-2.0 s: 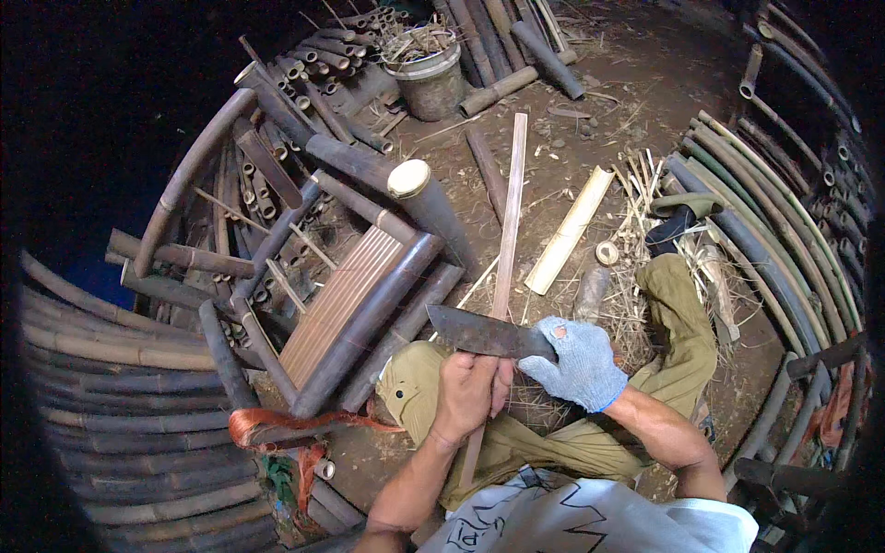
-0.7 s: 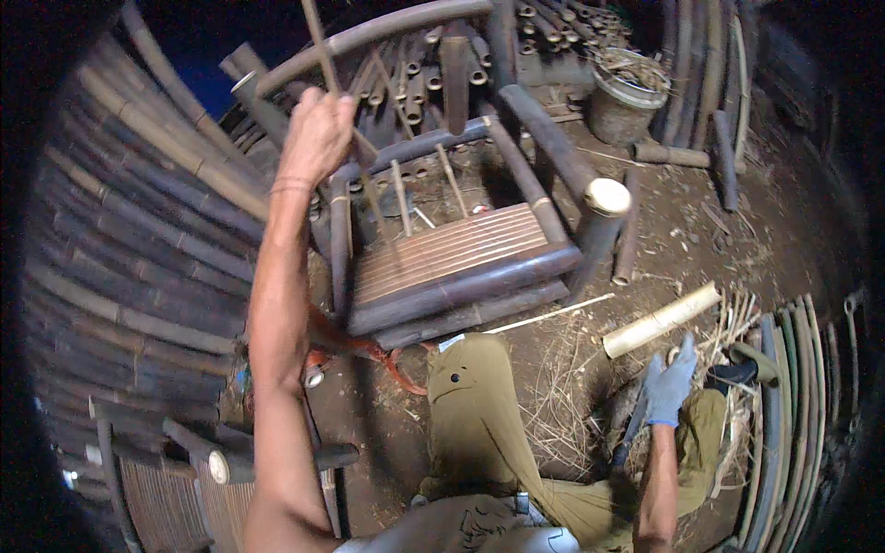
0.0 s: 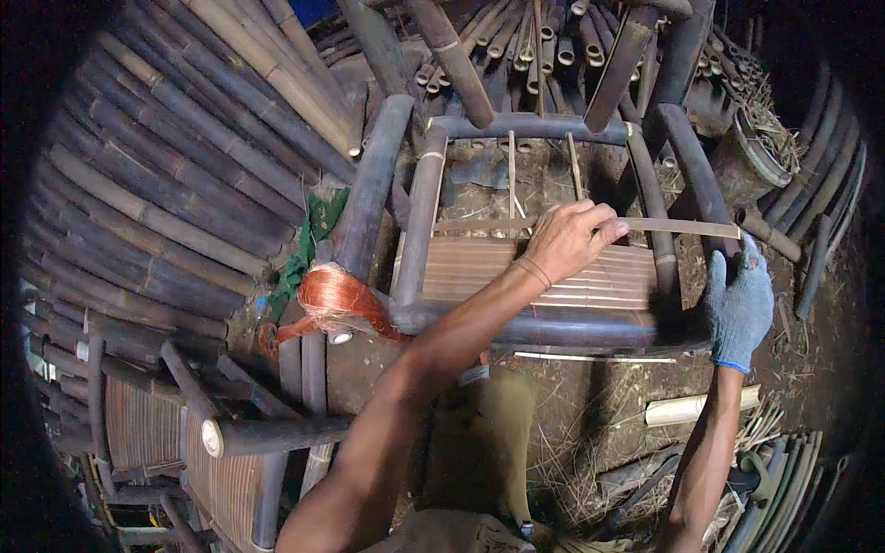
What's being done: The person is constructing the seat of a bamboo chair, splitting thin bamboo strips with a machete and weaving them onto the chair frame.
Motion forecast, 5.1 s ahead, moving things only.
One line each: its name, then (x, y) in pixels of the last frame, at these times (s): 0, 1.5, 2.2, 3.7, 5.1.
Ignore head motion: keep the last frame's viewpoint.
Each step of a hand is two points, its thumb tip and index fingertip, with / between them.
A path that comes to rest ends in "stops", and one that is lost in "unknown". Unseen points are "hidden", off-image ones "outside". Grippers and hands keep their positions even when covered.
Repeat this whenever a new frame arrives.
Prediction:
thin flat bamboo slat: (588, 224) (552, 238) (545, 253) (549, 250) (544, 234)
left hand: (623, 228)/(608, 222) (569, 264)/(560, 231) (584, 240)/(592, 233) (586, 251)/(578, 258) (501, 247)/(499, 250)
right hand: (724, 254)/(747, 234) (614, 300)/(637, 297) (613, 243)/(615, 245) (593, 282)/(595, 305) (548, 235)/(552, 237)

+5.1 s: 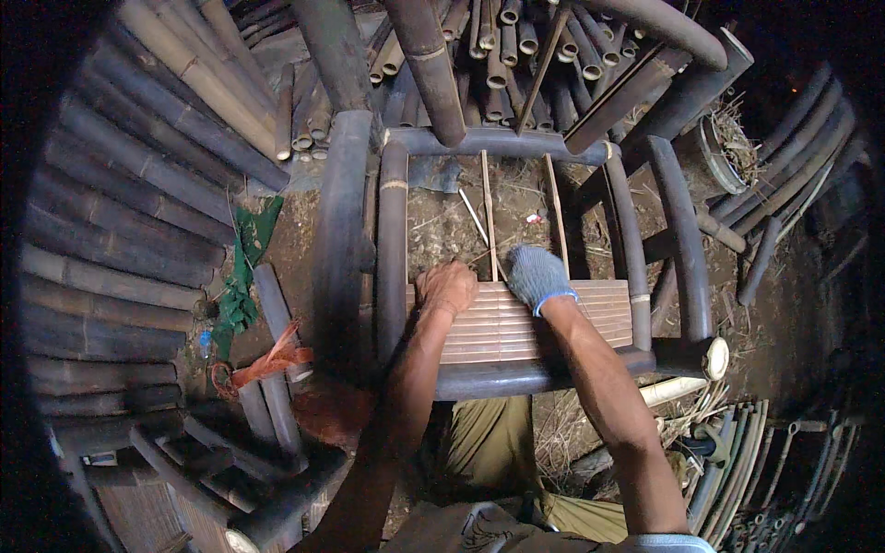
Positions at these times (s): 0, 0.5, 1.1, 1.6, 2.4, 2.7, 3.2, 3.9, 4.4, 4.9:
machete: hidden hidden hidden hidden (621, 460) (600, 455) (645, 461) (667, 462) (690, 501) (679, 501)
wide half-split bamboo section: (666, 391) (666, 391) (666, 391) (666, 391) (666, 391) (666, 391) (662, 382) (664, 482) (677, 482) (677, 496)
thin orange binding strand: hidden (494, 298) (542, 355) (631, 479) stops
left hand: (466, 278)/(462, 278) (485, 271)/(483, 270) (480, 258)/(477, 258) (481, 285)/(471, 290) (541, 321)/(549, 312) (617, 434)/(620, 422) (605, 406)/(609, 395) (704, 460)/(709, 430) (669, 484)/(678, 475) (660, 498)/(671, 493)
right hand: (518, 266)/(520, 265) (505, 269)/(506, 251) (637, 308)/(613, 309) (506, 323)/(513, 327) (577, 484)/(578, 484) (575, 487)/(580, 489) (622, 473)/(622, 469) (627, 483)/(632, 474) (653, 534)/(664, 517) (648, 537)/(654, 520)

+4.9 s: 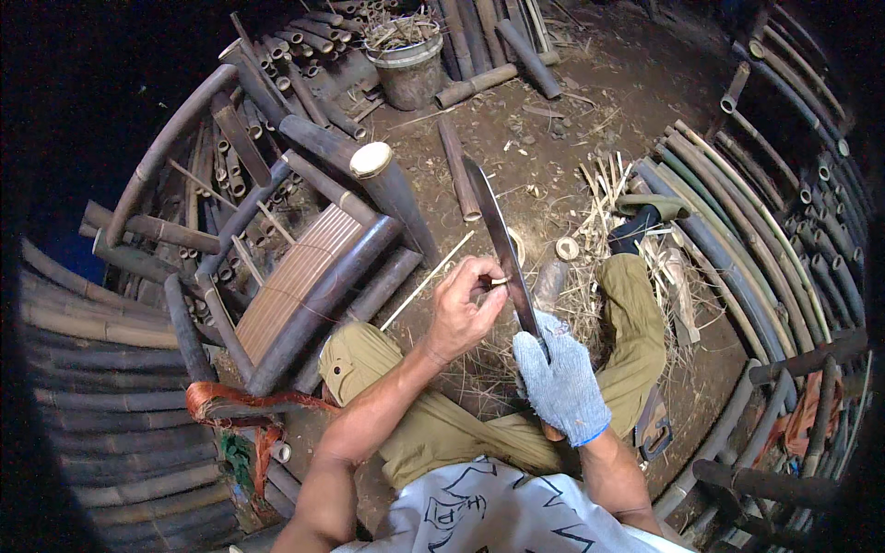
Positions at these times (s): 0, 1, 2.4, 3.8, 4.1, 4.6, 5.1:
machete: (507, 270) (524, 295) (507, 277) (510, 299) (536, 334) (535, 256) (494, 272)
wide half-split bamboo section: (512, 270) (518, 269) (505, 290) (518, 228) (547, 224) stops
narrow dark bamboo strip: hidden hidden hidden (462, 235) (426, 178) (488, 280) (496, 291)
left hand: (502, 291)/(498, 274) (510, 294)/(500, 278) (497, 316)/(495, 299) (427, 186)/(422, 168) (356, 103)/(351, 87) (476, 272)/(466, 252) (489, 292)/(489, 278)
right hand: (522, 340)/(524, 318) (536, 381)/(540, 358) (526, 356)/(526, 338) (519, 332)/(525, 322) (538, 355)/(548, 357) (541, 328)/(547, 303) (511, 342)/(520, 313)

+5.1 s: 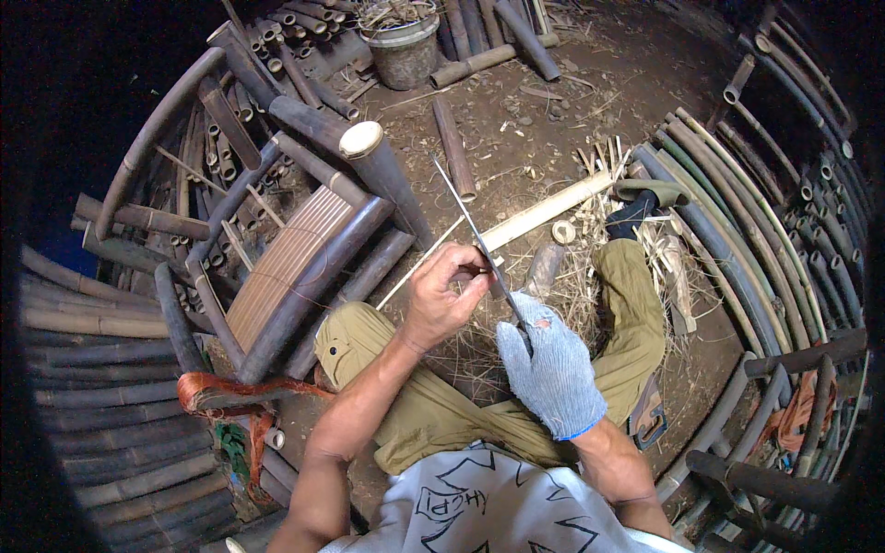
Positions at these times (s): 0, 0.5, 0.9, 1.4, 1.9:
machete: (488, 257) (496, 257) (507, 246) (518, 235) (567, 290)
narrow dark bamboo strip: (489, 276) (496, 280) (494, 270) (492, 259) (439, 302)
left hand: (483, 277)/(483, 263) (494, 279)/(492, 266) (601, 194)/(581, 126) (575, 184)/(554, 151) (368, 321)/(364, 315)
right hand: (505, 331)/(515, 301) (515, 332)/(523, 305) (528, 303)/(535, 296) (539, 270)/(552, 263) (562, 322)/(567, 311)

